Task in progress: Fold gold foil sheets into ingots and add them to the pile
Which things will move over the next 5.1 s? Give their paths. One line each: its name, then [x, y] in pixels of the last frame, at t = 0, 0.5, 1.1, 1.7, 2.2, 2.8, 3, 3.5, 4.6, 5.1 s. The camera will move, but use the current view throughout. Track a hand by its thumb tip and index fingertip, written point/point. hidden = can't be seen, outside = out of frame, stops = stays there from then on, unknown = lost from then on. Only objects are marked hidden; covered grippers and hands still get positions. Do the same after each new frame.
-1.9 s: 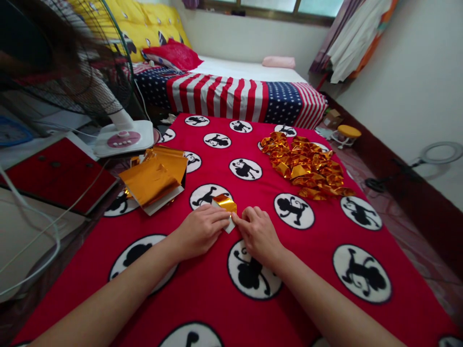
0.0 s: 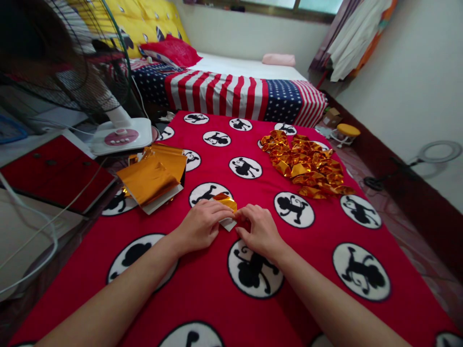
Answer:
left hand: [218, 223]/[236, 219] [227, 222]/[231, 221] [227, 218]/[230, 221] [227, 216]/[229, 221] [226, 216]/[226, 222] [227, 215]/[225, 221] [226, 215]/[224, 221] [226, 215]/[226, 213] [227, 214]/[232, 214] [226, 213]/[232, 214]
right hand: [239, 227]/[237, 221] [240, 225]/[234, 221] [240, 218]/[234, 219] [241, 218]/[234, 219] [241, 218]/[234, 219] [240, 218]/[233, 218] [240, 218]/[234, 218] [240, 218]/[234, 218] [235, 217]/[239, 218] [239, 220]/[232, 218]

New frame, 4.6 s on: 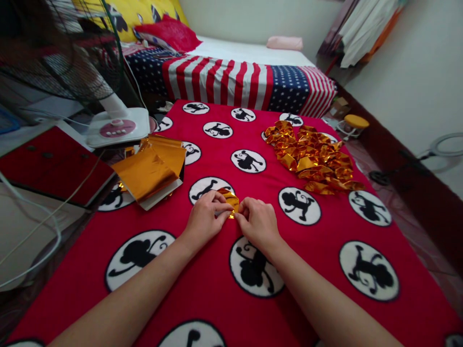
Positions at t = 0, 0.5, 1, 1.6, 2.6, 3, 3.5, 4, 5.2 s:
left hand: [229, 211]/[234, 210] [227, 209]/[234, 211] [205, 196]/[219, 180] [204, 200]/[220, 195] [221, 202]/[225, 203] [225, 212]/[229, 210] [222, 213]/[230, 210] [221, 213]/[231, 210] [223, 200]/[225, 202]
right hand: [237, 214]/[241, 214] [241, 217]/[234, 215] [237, 220]/[234, 219] [234, 214]/[235, 217] [236, 213]/[237, 213] [243, 209]/[240, 207] [242, 209]/[238, 208] [242, 210]/[236, 207] [243, 199]/[241, 202]

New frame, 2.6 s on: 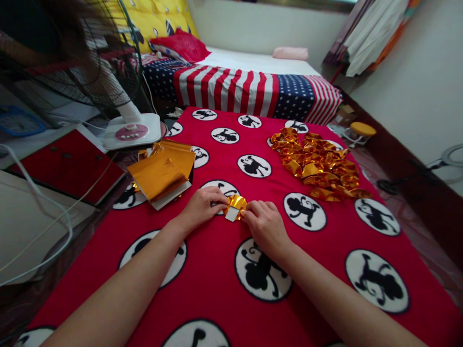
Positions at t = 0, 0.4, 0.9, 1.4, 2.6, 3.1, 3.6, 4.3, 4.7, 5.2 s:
gold foil sheet: [235, 206] [238, 205] [238, 204] [239, 204] [238, 200] [237, 199] stops
left hand: [228, 205]/[231, 206] [231, 214]/[235, 212] [229, 215]/[236, 213] [228, 215]/[237, 212] [230, 203]/[232, 205] [229, 200]/[229, 204] [229, 199]/[228, 202] [228, 197]/[225, 202] stops
right hand: [243, 216]/[243, 216] [249, 212]/[246, 211] [248, 212]/[244, 211] [248, 214]/[242, 211] [249, 203]/[247, 205] [249, 201]/[248, 203] [249, 201]/[248, 202] [246, 201]/[249, 202] [247, 197]/[249, 203] [248, 197]/[250, 202]

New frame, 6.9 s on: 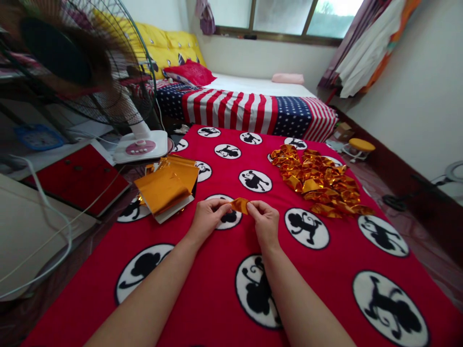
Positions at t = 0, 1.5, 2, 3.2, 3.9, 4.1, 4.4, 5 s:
gold foil sheet: [240, 205] [232, 209] [243, 202] [235, 206] [230, 204] stops
left hand: [232, 205]/[233, 208] [228, 201]/[229, 211] [215, 194]/[215, 197] [232, 208]/[236, 206] [235, 206]/[234, 199] [235, 207]/[233, 196] [233, 208]/[233, 196] [224, 207]/[230, 199]
right hand: [248, 203]/[246, 206] [240, 207]/[241, 221] [257, 202]/[256, 216] [252, 202]/[248, 205] [243, 206]/[241, 205] [243, 206]/[240, 205] [241, 208]/[238, 205] [238, 209]/[234, 207]

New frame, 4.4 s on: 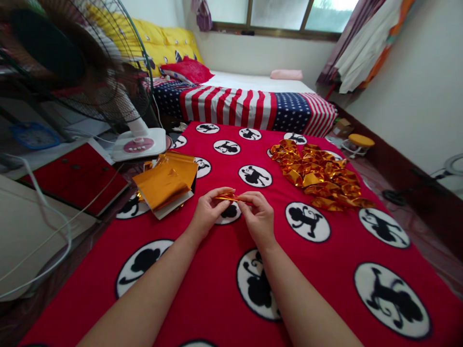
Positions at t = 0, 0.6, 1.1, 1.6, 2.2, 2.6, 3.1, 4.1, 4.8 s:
gold foil sheet: [228, 198] [229, 198] [233, 204] [235, 205] [238, 200] [241, 197] [241, 201] [243, 205] [246, 206]
left hand: [233, 202]/[233, 190] [224, 202]/[230, 193] [229, 207]/[237, 200] [230, 205]/[238, 202] [228, 198]/[226, 201] [232, 195]/[229, 200] [230, 198]/[227, 204] [232, 202]/[229, 208] [235, 203]/[231, 209]
right hand: [241, 202]/[238, 199] [238, 203]/[234, 201] [240, 208]/[237, 201] [245, 206]/[239, 204] [249, 201]/[243, 200] [253, 197]/[250, 201] [255, 201]/[255, 207] [258, 206]/[257, 212] [259, 207]/[259, 211]

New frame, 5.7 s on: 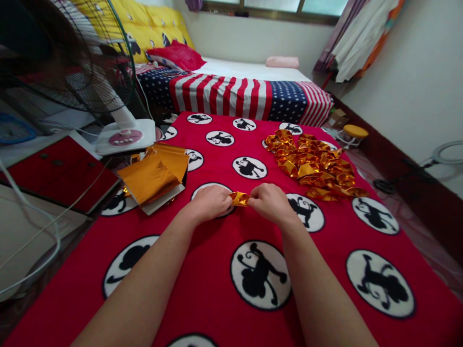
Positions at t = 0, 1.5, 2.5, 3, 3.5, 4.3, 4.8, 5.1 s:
gold foil sheet: [239, 199] [240, 200] [239, 200] [239, 203] [238, 200] [240, 199] [236, 187] [236, 184]
right hand: [254, 200]/[253, 205] [253, 202]/[254, 208] [252, 205]/[252, 211] [252, 205]/[252, 210] [252, 204]/[251, 208] [252, 203]/[254, 209] [248, 192]/[251, 201] [246, 189]/[249, 199]

